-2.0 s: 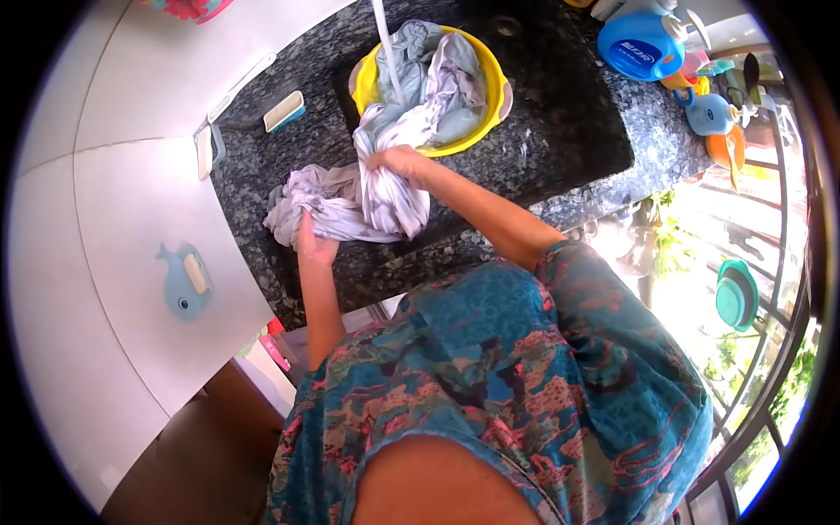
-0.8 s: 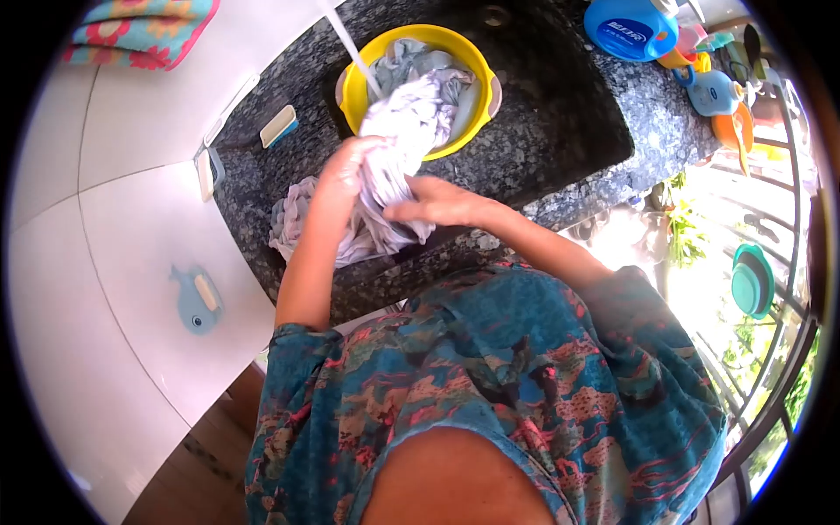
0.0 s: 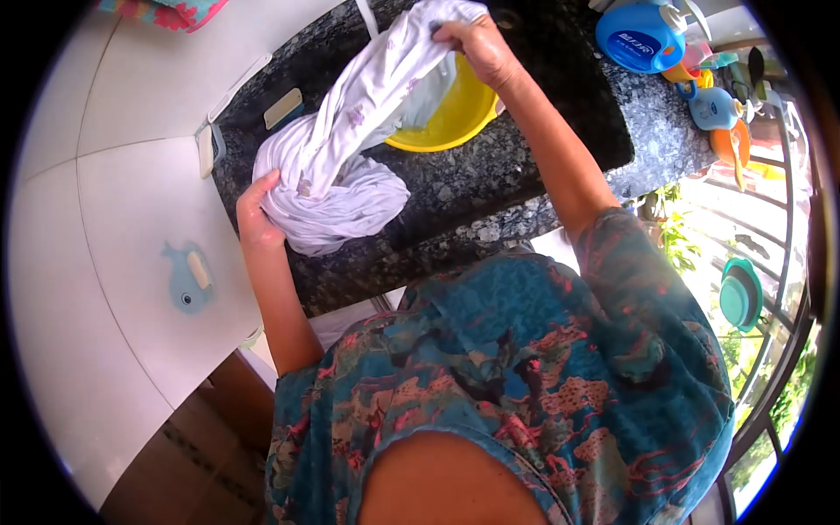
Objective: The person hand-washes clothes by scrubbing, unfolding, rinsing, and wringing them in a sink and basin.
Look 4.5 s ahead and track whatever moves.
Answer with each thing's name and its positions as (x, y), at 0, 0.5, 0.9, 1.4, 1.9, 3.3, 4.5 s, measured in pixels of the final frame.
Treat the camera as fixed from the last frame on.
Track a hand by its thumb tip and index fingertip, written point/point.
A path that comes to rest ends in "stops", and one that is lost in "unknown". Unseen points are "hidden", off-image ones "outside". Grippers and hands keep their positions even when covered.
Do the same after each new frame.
pale lavender and grey wet cloth: (344, 144) (393, 156) (330, 201) (322, 180) (311, 212) (322, 194) (338, 189)
left hand: (274, 174)/(289, 159) (391, 173)/(388, 164) (271, 309)/(278, 253) (293, 210)/(276, 200) (281, 195)/(285, 196) (301, 171)/(297, 177) (292, 186)/(287, 184)
right hand: (439, 32)/(429, 28) (446, 138)/(450, 150) (433, 103)/(384, 113) (278, 117)/(290, 112) (326, 228)/(303, 212) (311, 172)/(302, 146) (448, 52)/(448, 51)

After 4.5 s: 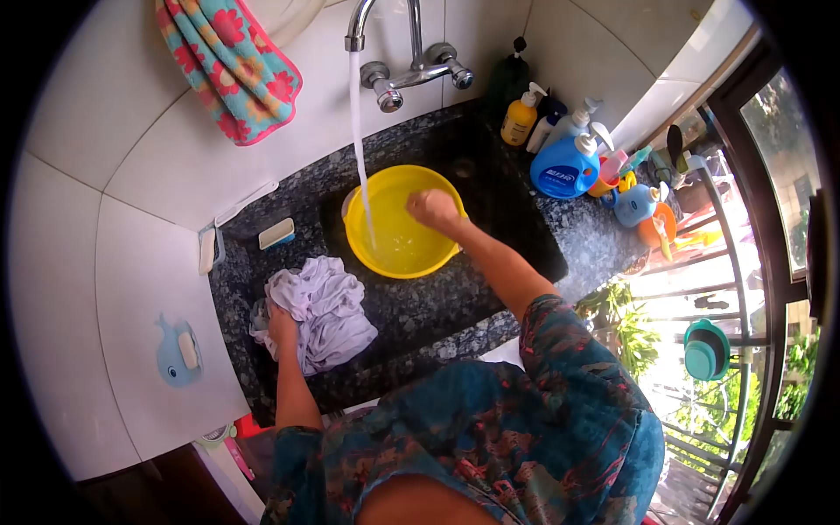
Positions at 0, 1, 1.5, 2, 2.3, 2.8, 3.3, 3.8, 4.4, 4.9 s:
pale lavender and grey wet cloth: (319, 312) (315, 314) (314, 314) (312, 314) (312, 314) (313, 313) (312, 313) (314, 313) (306, 318) (286, 321)
left hand: (280, 303)/(275, 301) (280, 304)/(276, 307) (282, 304)/(278, 308) (282, 306)/(278, 308) (281, 304)/(278, 306) (282, 304)/(278, 308) (281, 303)/(278, 307) (282, 303)/(278, 304) (286, 307)/(283, 305) (299, 334)/(291, 333)
right hand: (416, 203)/(416, 202) (454, 75)/(462, 66) (449, 76)/(462, 65) (424, 201)/(424, 195) (476, 54)/(506, 42) (445, 76)/(450, 79) (447, 76)/(452, 79) (454, 69)/(466, 63) (304, 245)/(308, 244) (301, 337)/(294, 321)

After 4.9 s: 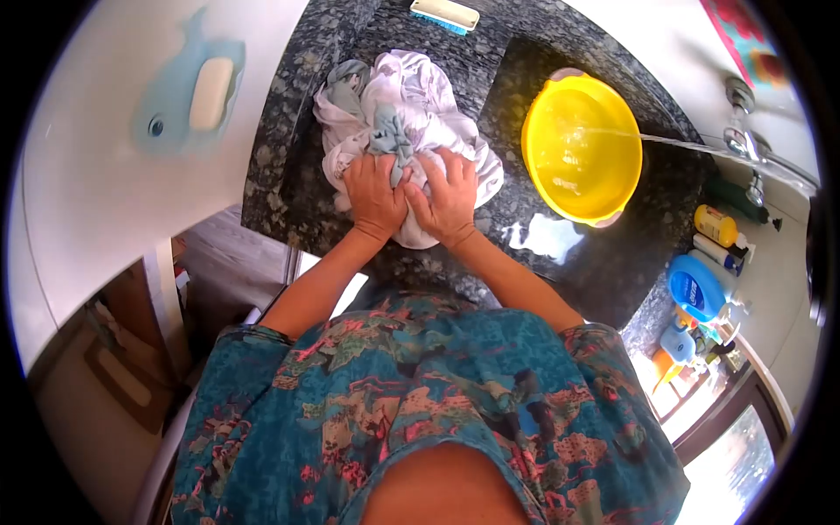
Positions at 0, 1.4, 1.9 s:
pale lavender and grey wet cloth: (404, 142) (407, 135) (412, 115)
left hand: (407, 170)/(396, 159) (404, 172)/(394, 167) (409, 103)/(401, 106)
right hand: (412, 182)/(420, 154) (420, 181)/(428, 159) (430, 101)/(437, 125)

